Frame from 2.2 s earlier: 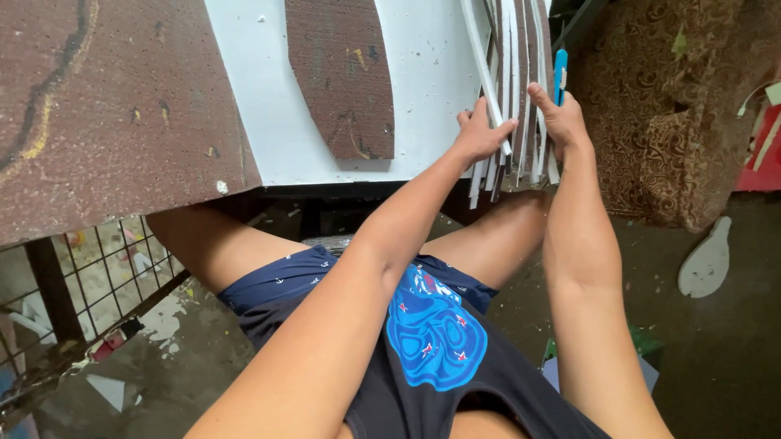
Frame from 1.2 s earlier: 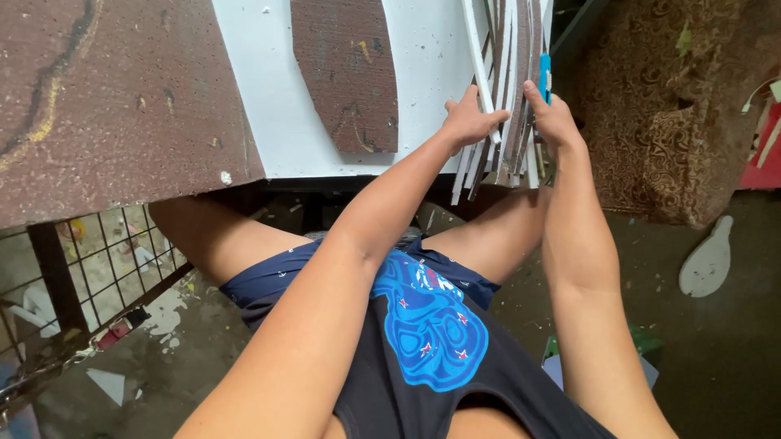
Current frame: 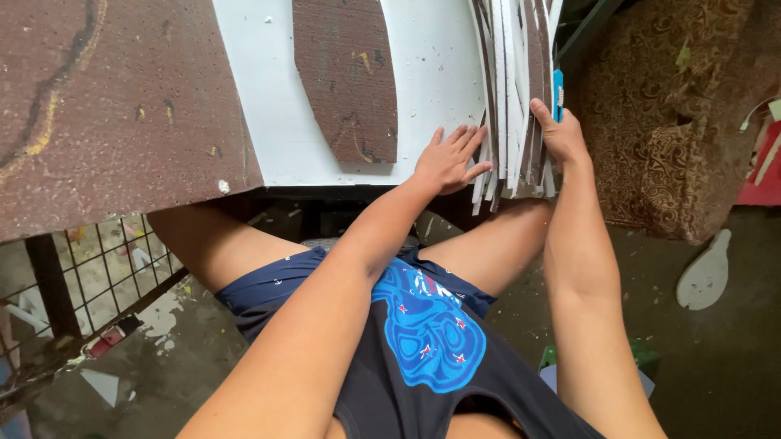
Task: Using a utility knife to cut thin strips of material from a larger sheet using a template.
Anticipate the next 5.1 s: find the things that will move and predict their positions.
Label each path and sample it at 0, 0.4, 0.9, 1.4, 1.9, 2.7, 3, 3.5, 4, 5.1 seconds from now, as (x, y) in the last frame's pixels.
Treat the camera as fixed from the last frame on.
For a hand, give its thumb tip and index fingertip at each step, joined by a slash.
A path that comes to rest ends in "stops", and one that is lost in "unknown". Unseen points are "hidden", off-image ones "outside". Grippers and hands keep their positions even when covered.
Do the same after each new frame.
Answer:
blue utility knife: (558, 94) (560, 93) (566, 101) (578, 87) (607, 64) (410, 90) (390, 28) outside outside outside
tapered brown foam sheet: (345, 67) (345, 67) (345, 67) (345, 67) (335, 35) (302, 66) (305, 38) (297, 10) outside (286, 5)
bundle of white and brown foam strips: (517, 85) (517, 65) (516, 55) (517, 38) stops
left hand: (492, 161)/(485, 129) (472, 159)/(488, 127) (466, 149)/(477, 125) (431, 120)/(438, 86) (341, 114)/(295, 76) (339, 126)/(301, 77) (371, 115)/(349, 75) (377, 143)/(348, 72) (377, 142)/(348, 69) (373, 153)/(345, 67)
right hand: (522, 99)/(541, 130) (527, 98)/(543, 126) (531, 104)/(544, 128) (573, 92)/(556, 114) (584, 79)/(581, 74) (411, 114)/(408, 119) (396, 55)/(400, 49) (374, 14)/outside (376, 8)/outside (365, 16)/outside

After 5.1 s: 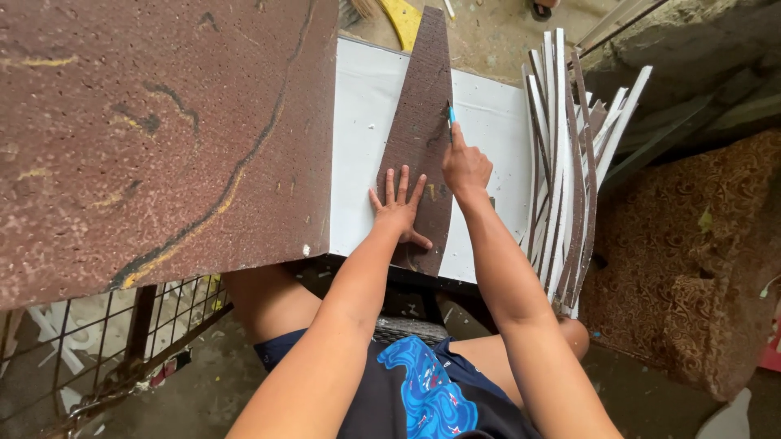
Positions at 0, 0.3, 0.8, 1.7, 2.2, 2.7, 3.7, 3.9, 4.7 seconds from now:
blue utility knife: (451, 117) (452, 128) (453, 151) (454, 185) (453, 199) (453, 218) (449, 250) (447, 254) (444, 274)
right hand: (451, 146)/(453, 124) (449, 158)/(453, 136) (450, 182)/(454, 161) (451, 214)/(456, 192) (449, 228)/(456, 206) (448, 245)/(455, 223) (444, 278)/(452, 256) (444, 283)/(451, 261) (442, 301)/(451, 276)

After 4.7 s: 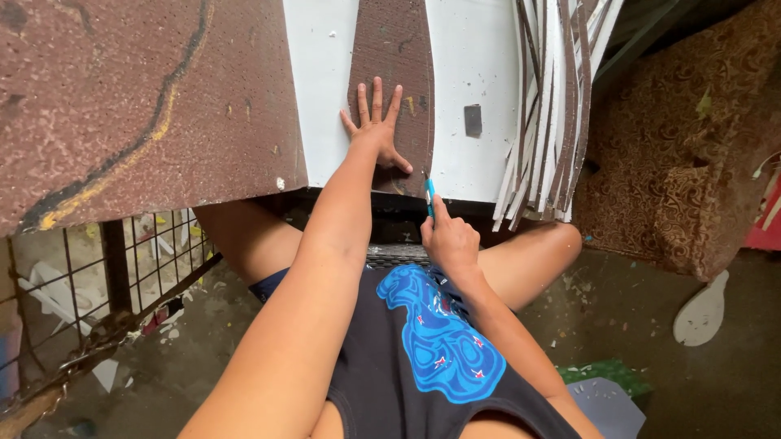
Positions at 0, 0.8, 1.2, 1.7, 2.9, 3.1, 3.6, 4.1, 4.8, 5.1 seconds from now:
blue utility knife: (430, 194) (470, 131) (442, 109) (454, 159) (418, 33) outside outside outside outside outside
tapered brown foam sheet: (390, 71) (390, 61) (392, 63) (395, 115) (394, 124) (394, 119) stops
left hand: (412, 171)/(398, 87) (413, 170)/(398, 88) (389, 119)/(358, 81) (387, 177)/(349, 136) (393, 118)/(375, 85) (392, 117)/(373, 82) stops
right hand: (431, 222)/(437, 195) (478, 158)/(471, 153) (450, 133)/(443, 130) (460, 181)/(453, 178) (423, 61)/(424, 40) (408, 28)/(410, 8) (402, 17)/outside (404, 5)/outside (403, 16)/outside (408, 28)/outside

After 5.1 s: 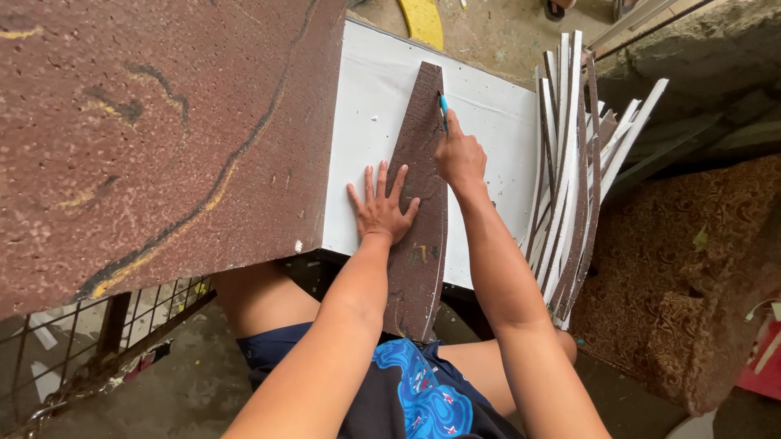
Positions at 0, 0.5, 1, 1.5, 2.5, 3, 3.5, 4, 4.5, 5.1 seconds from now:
blue utility knife: (443, 109) (445, 132) (447, 151) (449, 194) (483, 216) (473, 206) (537, 214) (629, 221) (631, 220) (472, 207)
tapered brown foam sheet: (420, 202) (419, 203) (420, 203) (419, 201) (421, 201) (418, 199) (415, 189) (423, 182) (421, 192) (423, 197)
thin curved foam strip: hidden hidden hidden hidden (449, 198) (452, 197) (504, 197) (597, 212) (574, 211) (574, 211)
left hand: (417, 201)/(405, 168) (417, 201)/(405, 167) (418, 202)/(405, 167) (418, 202)/(406, 167) (418, 202)/(407, 167) (411, 193)/(400, 164) (390, 175)/(383, 148) (397, 163)/(392, 140) (396, 201)/(384, 178) (394, 212)/(385, 186)
right hand: (448, 137)/(448, 112) (449, 160)/(449, 136) (449, 183)/(450, 159) (450, 223)/(452, 199) (467, 235)/(475, 245) (446, 225)/(457, 229) (503, 226)/(511, 232) (591, 241)/(602, 245) (597, 230)/(603, 243) (467, 226)/(457, 228)

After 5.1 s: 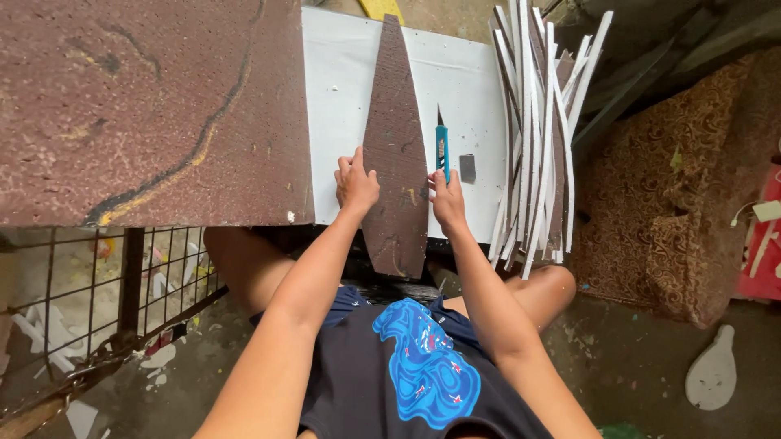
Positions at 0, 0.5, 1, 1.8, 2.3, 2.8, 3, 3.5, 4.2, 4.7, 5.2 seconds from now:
blue utility knife: (442, 151) (447, 158) (446, 156) (431, 150) (400, 75) (400, 65) stops
left hand: (372, 173)/(359, 151) (374, 181)/(362, 158) (382, 188)/(370, 157) (393, 173)/(380, 144) stops
right hand: (440, 169)/(433, 175) (442, 177)/(437, 182) (444, 179)/(440, 183) (428, 174)/(429, 162) (402, 104)/(404, 83) (402, 91)/(406, 72) stops

